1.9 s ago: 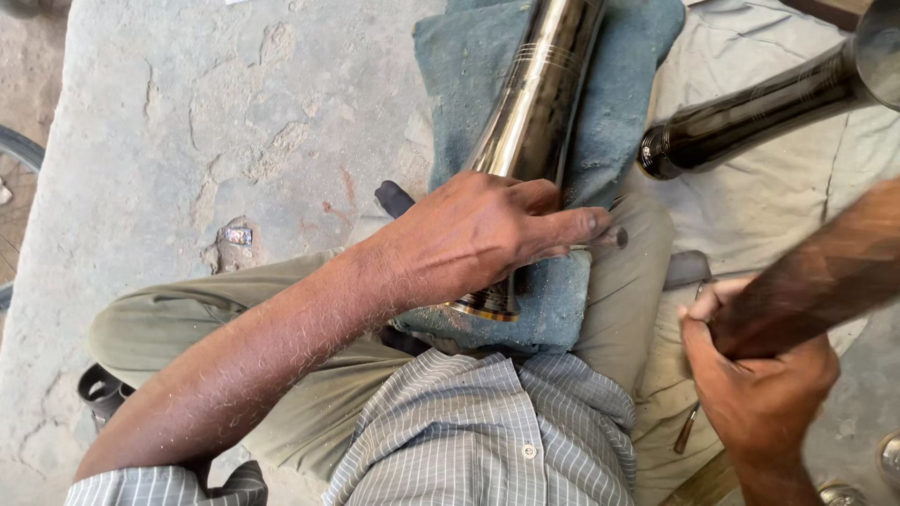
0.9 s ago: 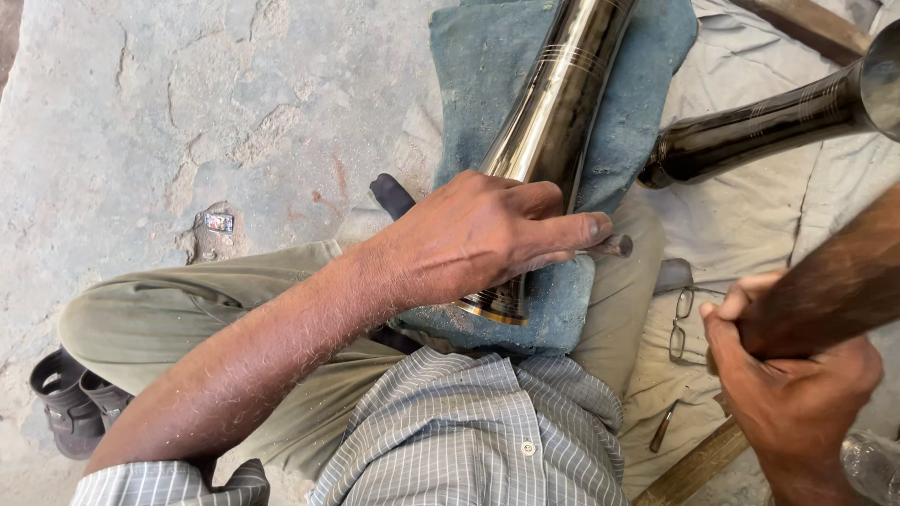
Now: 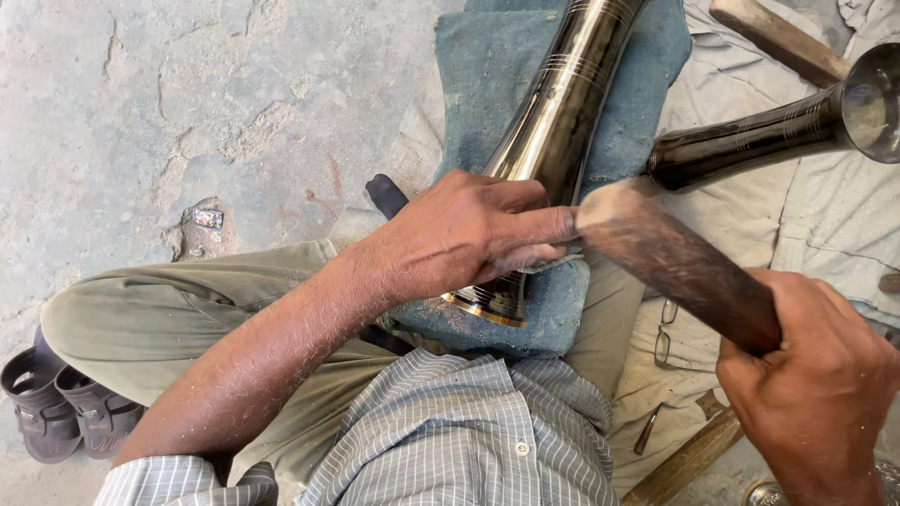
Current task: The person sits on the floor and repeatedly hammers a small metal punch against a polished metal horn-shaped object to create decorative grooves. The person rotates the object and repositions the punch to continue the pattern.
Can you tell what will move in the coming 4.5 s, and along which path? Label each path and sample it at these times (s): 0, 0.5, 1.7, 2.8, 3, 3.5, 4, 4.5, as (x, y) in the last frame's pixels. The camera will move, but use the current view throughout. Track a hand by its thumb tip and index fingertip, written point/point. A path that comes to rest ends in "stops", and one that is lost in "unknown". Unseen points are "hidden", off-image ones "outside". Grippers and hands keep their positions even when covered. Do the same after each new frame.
small metal punch: (565, 239) (583, 233) (572, 191) hidden hidden (554, 195) (535, 194) (517, 193)
dark wooden mallet stick: (681, 267) (809, 264) (632, 295) (661, 225) (650, 214) (663, 172) (630, 200) (623, 152)
left hand: (559, 262)/(594, 217) (556, 259)/(590, 213) (566, 230)/(575, 180) (554, 234)/(574, 195) (545, 232)/(563, 188) (537, 229)/(550, 193) (531, 225)/(542, 179) (525, 222)/(519, 196)
right hand: (716, 302)/(749, 290) (743, 307)/(772, 285) (611, 300)/(617, 288) (756, 276)/(773, 216) (741, 267)/(755, 217) (752, 250)/(764, 203) (747, 247)/(744, 192) (747, 239)/(732, 167)

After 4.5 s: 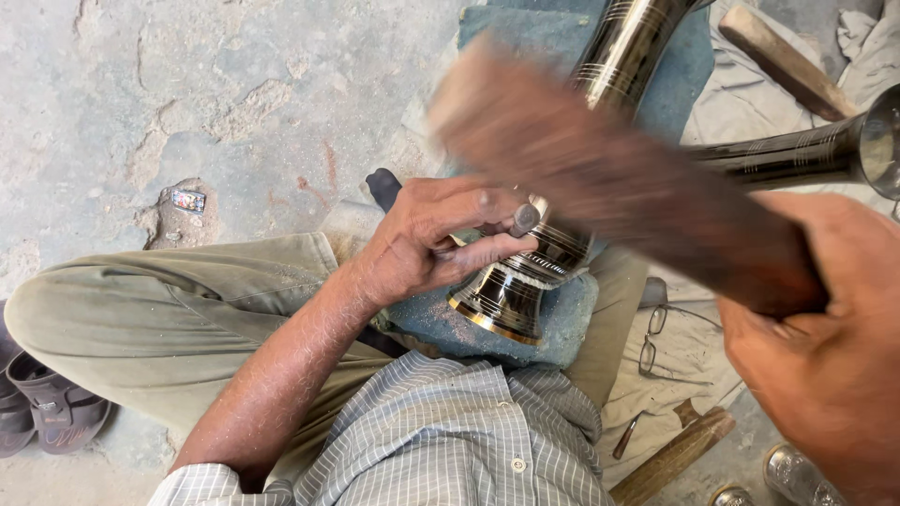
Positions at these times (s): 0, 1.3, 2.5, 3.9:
small metal punch: (516, 222) (717, 422) (722, 307) (655, 286)
dark wooden mallet stick: (633, 190) (641, 293) (828, 358) (738, 327)
left hand: (522, 254)/(518, 226) (691, 438)/(717, 414) (653, 311)/(729, 285) (644, 304)/(692, 275)
right hand: (758, 296)/(750, 220) (603, 338)/(612, 313) (778, 391)/(813, 379) (773, 399)/(810, 364)

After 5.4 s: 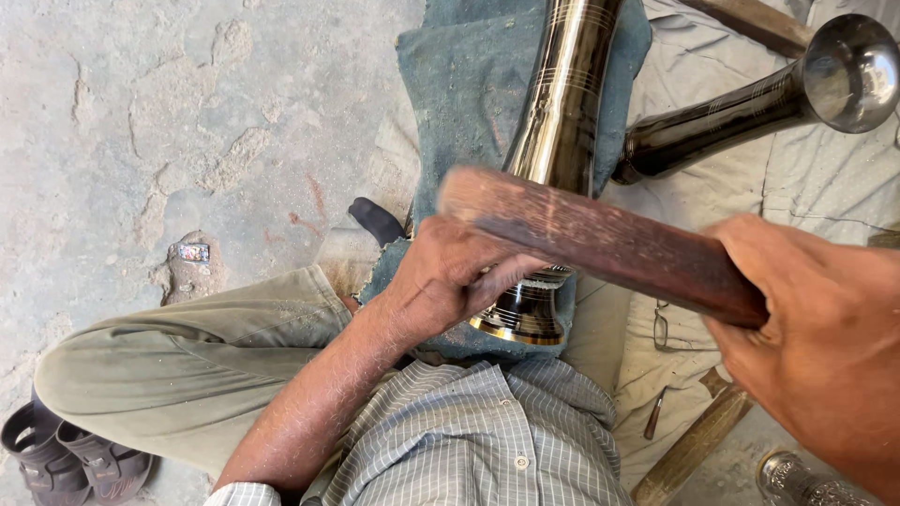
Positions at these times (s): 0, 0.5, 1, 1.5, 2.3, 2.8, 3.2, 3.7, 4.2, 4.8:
small metal punch: hidden (536, 236) (526, 233) (517, 230) (586, 235) (636, 238) (627, 237) (639, 259) stops
dark wooden mallet stick: (607, 242) (643, 157) (607, 232) (591, 183) (594, 230) (822, 248) (794, 254) (874, 360) (797, 293) (826, 293)
left hand: (544, 267)/(543, 239) (535, 264)/(532, 231) (528, 260)/(519, 234) (523, 262)/(515, 237) (526, 256)/(518, 231) (617, 265)/(624, 227) (614, 271)/(616, 229) (625, 279)/(631, 245) (628, 279)/(650, 237) (612, 284)/(633, 244)
right hand: (685, 298)/(708, 264) (673, 266)/(684, 241) (688, 274)/(684, 227) (665, 271)/(662, 220) (708, 293)/(729, 263) (731, 344)/(756, 312) (830, 342)/(812, 324) (831, 344)/(849, 335) (775, 361)/(806, 334) (768, 344)/(786, 328)

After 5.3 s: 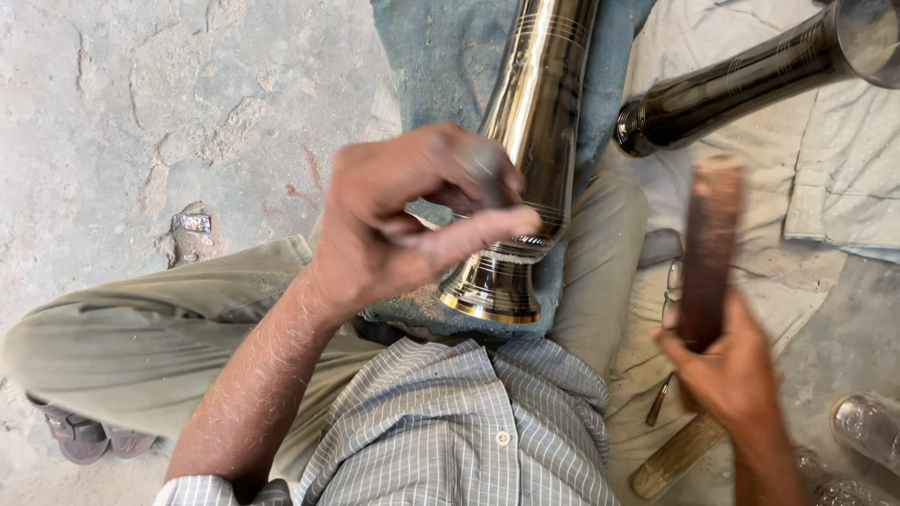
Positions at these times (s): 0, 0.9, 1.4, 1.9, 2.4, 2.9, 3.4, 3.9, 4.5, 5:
polished metal vase with gold-rimmed base: (537, 98) (542, 39) (513, 89) stops
small metal punch: (492, 180) (481, 53) (520, 122) (582, 242) (611, 243) (613, 248) (609, 251) (608, 254) (606, 250) (601, 247)
dark wooden mallet stick: (707, 267) (590, 306) (585, 293) (728, 351) (701, 320) (694, 311) (749, 337) (664, 297) (720, 304) (681, 286)
left hand: (528, 221)/(508, 196) (506, 79)/(494, 54) (533, 176)/(532, 142) (558, 250)/(598, 216) (571, 218)/(619, 209) (568, 231)/(610, 217) (569, 228)/(613, 219) (566, 230)/(615, 220) (561, 224)/(609, 219) (559, 232)/(593, 216)
right hand: (651, 329)/(675, 296) (536, 231)/(535, 186) (576, 337)/(606, 310) (595, 367)/(622, 349) (598, 373)/(627, 358) (620, 358)/(653, 335) (641, 345)/(664, 343) (624, 348)/(649, 327) (634, 340)/(660, 316) (635, 333)/(658, 317)

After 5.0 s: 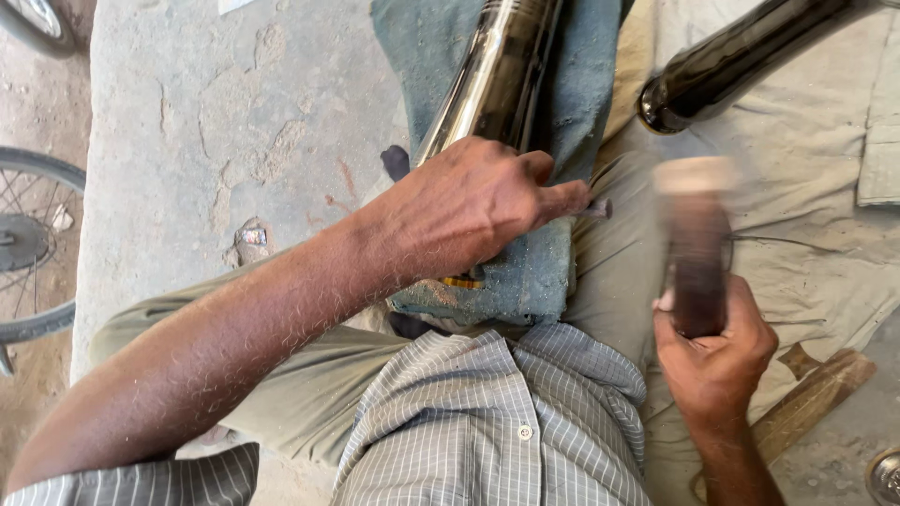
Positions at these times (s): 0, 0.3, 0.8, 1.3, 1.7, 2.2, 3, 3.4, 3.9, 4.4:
small metal punch: (592, 209) (593, 204) (586, 198) (579, 196) (567, 190) (557, 177) (497, 212) (508, 245) (502, 295) (480, 294)
dark wooden mallet stick: (697, 250) (798, 252) (754, 238) (664, 241) (658, 234) (690, 204) (668, 218) (570, 239) (596, 237) (624, 272)
left hand: (545, 198)/(583, 179) (541, 198)/(583, 179) (536, 200)/(576, 171) (530, 199)/(564, 176) (530, 206)/(565, 169) (512, 184)/(547, 161) (479, 249)/(500, 201) (502, 282)/(511, 239) (491, 329)/(488, 293) (475, 330)/(488, 285)
right hand: (659, 309)/(682, 289) (683, 287)/(716, 265) (675, 296)/(699, 275) (671, 300)/(692, 263) (687, 286)/(699, 268) (676, 264)/(706, 249) (599, 294)/(619, 264) (557, 256)/(577, 217) (569, 290)/(601, 247) (694, 352)/(699, 344)

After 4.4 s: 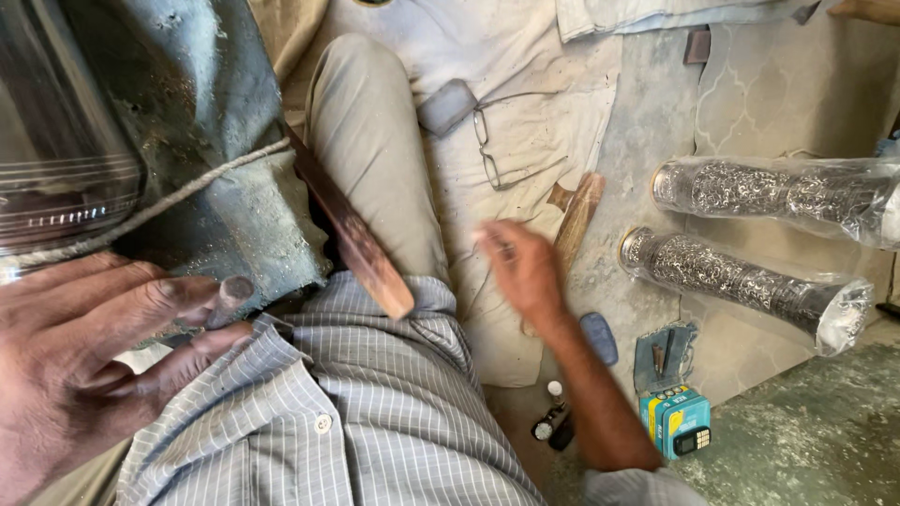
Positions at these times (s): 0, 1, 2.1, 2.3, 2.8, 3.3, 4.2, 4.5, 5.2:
small metal punch: (214, 301) (167, 285) (227, 268) (258, 257) hidden hidden hidden hidden hidden
dark wooden mallet stick: (352, 232) (352, 232) (352, 232) (352, 232) (336, 188) (324, 159) (270, 30) stops
left hand: (233, 344)/(219, 286) (243, 332)/(234, 279) (258, 311)/(236, 268) (270, 297)/(233, 268) (165, 487)/(170, 428) outside/(193, 464) (105, 433)/(40, 408) (119, 420)/(53, 376) (162, 411)/(57, 399)
right hand: (479, 237)/(482, 226) (463, 259)/(474, 210) (395, 313)/(380, 301) (344, 294)/(335, 273) (354, 246)/(355, 193) (367, 241)/(389, 171) (414, 206)/(438, 193) (386, 269)/(364, 250) (423, 292)/(422, 244)

